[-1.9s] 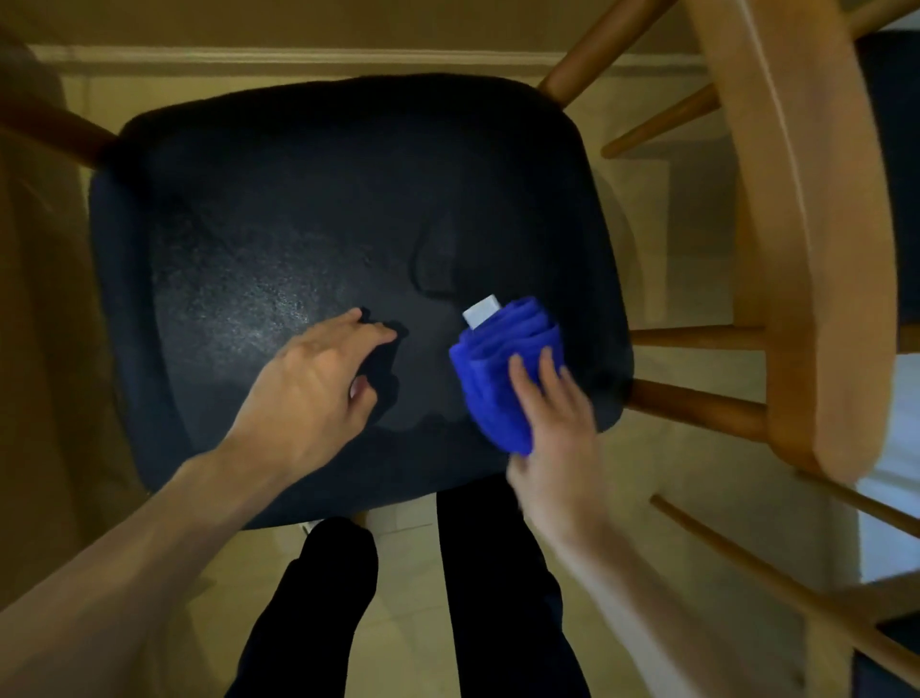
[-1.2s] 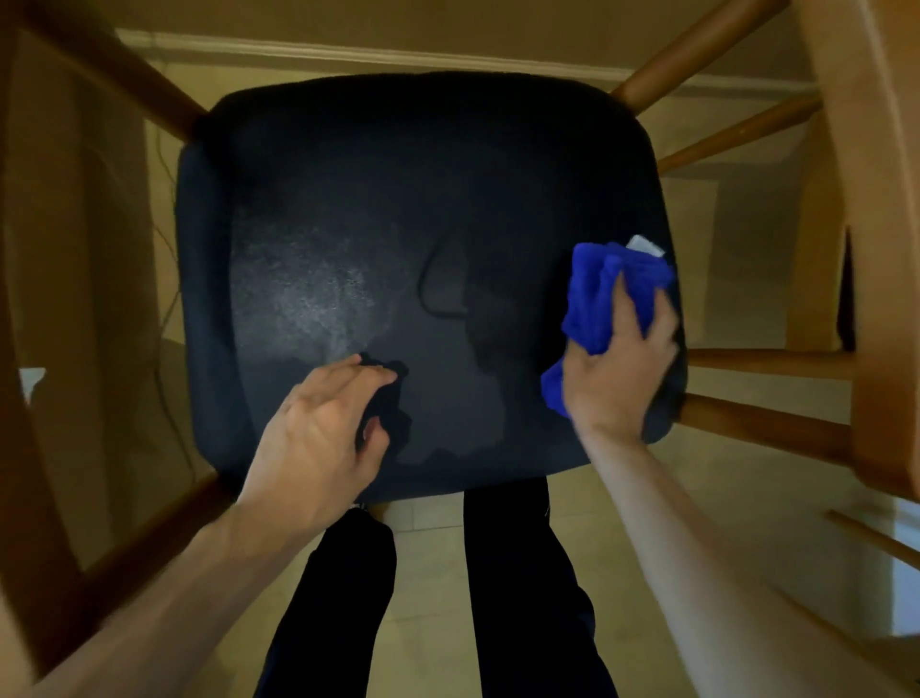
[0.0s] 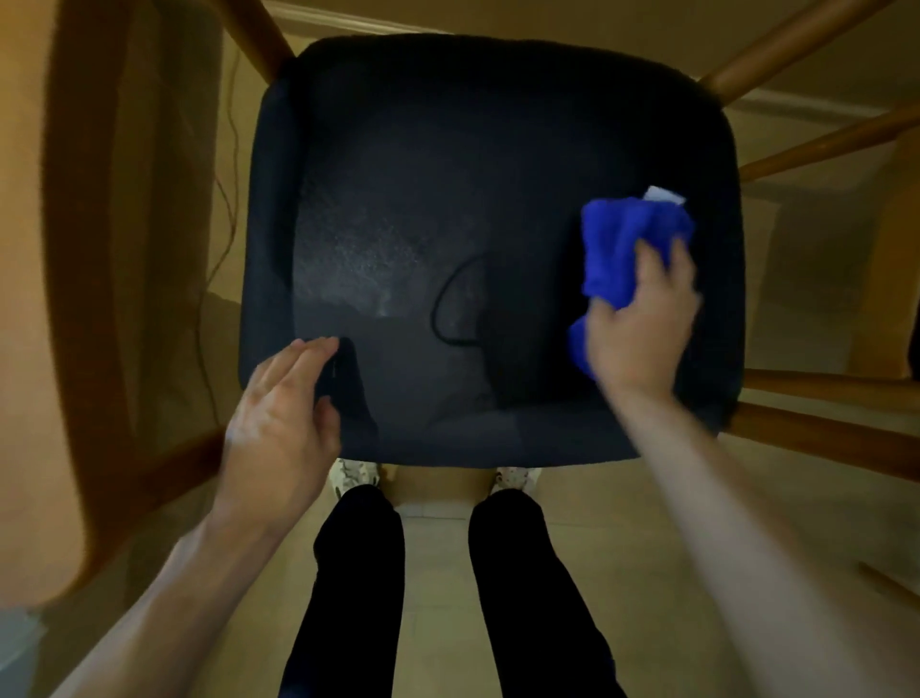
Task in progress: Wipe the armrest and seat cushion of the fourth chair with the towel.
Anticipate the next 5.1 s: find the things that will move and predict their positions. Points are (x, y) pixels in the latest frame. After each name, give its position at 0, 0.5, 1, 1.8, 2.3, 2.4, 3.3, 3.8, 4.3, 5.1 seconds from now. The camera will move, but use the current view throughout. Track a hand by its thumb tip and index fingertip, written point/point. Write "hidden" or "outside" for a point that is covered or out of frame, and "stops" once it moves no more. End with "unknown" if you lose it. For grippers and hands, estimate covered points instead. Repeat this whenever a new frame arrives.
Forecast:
blue towel with white tag: (627, 276) (712, 357) (728, 403) (661, 369) (635, 335) (732, 295) (556, 424) (721, 411) (446, 457) (369, 207)
left hand: (322, 405)/(326, 344) (358, 422)/(382, 363) (448, 419)/(486, 362) (511, 384)/(544, 330) (443, 388)/(462, 329) (434, 393)/(447, 333) (311, 526)/(328, 470) (389, 511)/(407, 459) (332, 491)/(349, 435) (277, 479)/(263, 423)
right hand: (608, 286)/(622, 245) (686, 373)/(708, 321) (687, 442)/(737, 379) (659, 415)/(695, 343) (652, 374)/(663, 298) (703, 321)/(727, 255) (511, 464)/(539, 395) (689, 444)/(727, 384) (454, 503)/(455, 419) (374, 223)/(332, 156)

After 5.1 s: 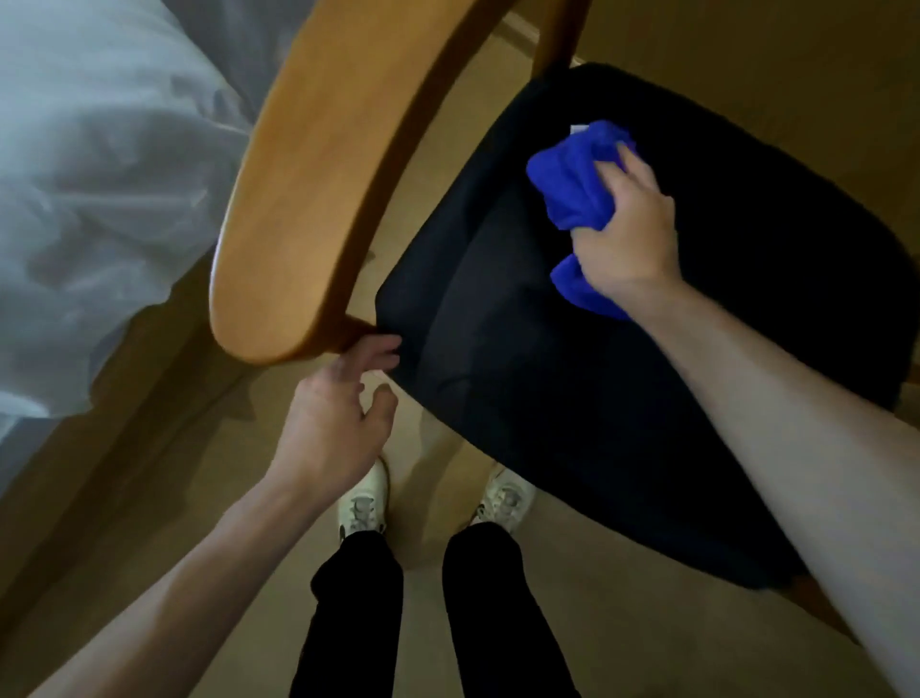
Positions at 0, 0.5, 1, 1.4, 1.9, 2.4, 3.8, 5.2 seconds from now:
blue towel with white tag: (588, 206) (483, 343) (481, 423) (480, 175) (470, 203) (480, 230) (461, 256) (521, 384)
left hand: (387, 384)/(402, 331) (383, 383)/(405, 336) (373, 394)/(381, 335) (372, 415)/(375, 349) (371, 451)/(384, 393) (355, 434)/(367, 372) (384, 458)/(391, 395) (415, 459)/(428, 404)
right hand: (585, 220)/(584, 150) (520, 378)/(472, 308) (504, 459)/(455, 408) (455, 196)/(435, 161) (466, 211)/(437, 175) (509, 243)/(472, 211) (462, 288)/(429, 268) (538, 418)/(504, 417)

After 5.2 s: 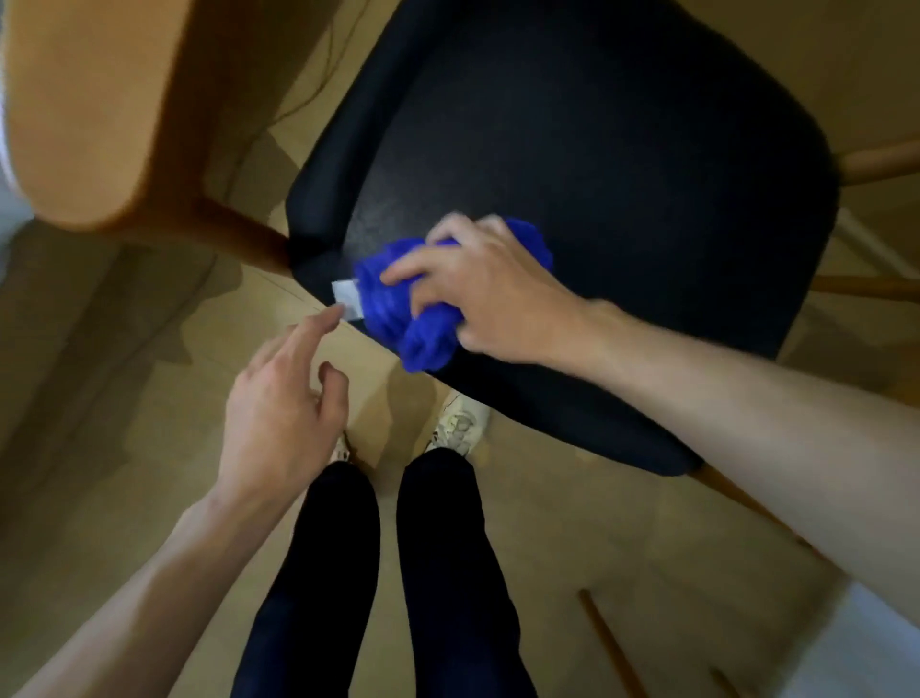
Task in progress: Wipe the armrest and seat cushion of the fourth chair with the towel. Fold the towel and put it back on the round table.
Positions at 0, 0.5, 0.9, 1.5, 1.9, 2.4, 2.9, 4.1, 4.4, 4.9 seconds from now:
blue towel with white tag: (438, 288) (524, 150) (469, 253) (600, 247) hidden hidden hidden hidden hidden hidden
left hand: (330, 370)/(340, 313) (411, 268)/(425, 206) (396, 244)/(411, 190) (555, 247)/(478, 136) unknown
right hand: (458, 322)/(422, 323) (569, 186)/(522, 144) (457, 298)/(421, 231) (614, 209)/(590, 150) unknown

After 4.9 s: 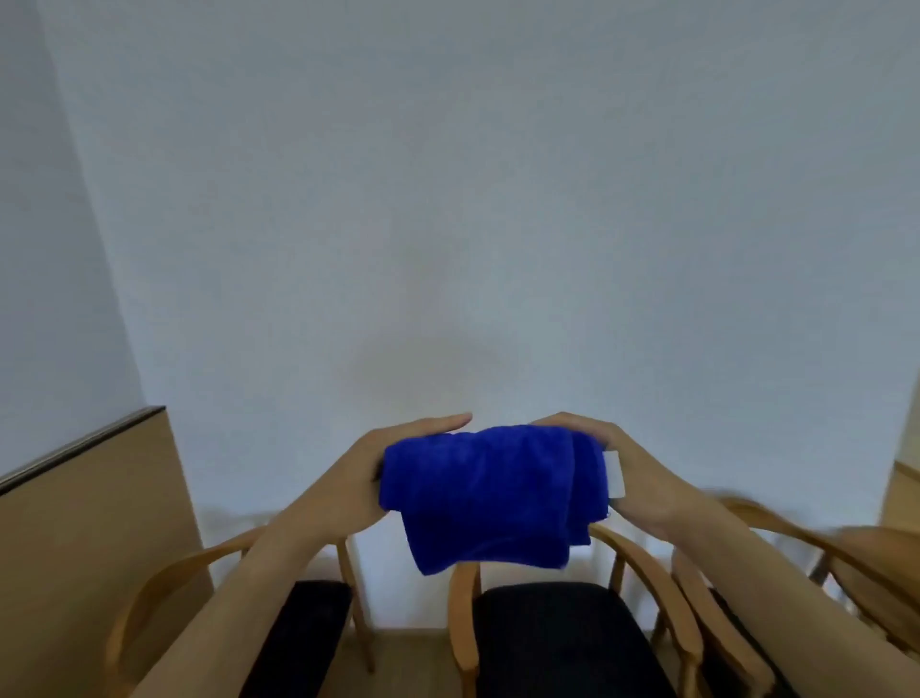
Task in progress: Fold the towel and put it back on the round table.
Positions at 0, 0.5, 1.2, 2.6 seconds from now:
blue towel with white tag: (493, 494) (874, 521) outside outside
left hand: (425, 468)/(457, 421) (783, 455)/(823, 442) outside outside
right hand: (551, 472)/(525, 443) outside/(903, 452) outside outside

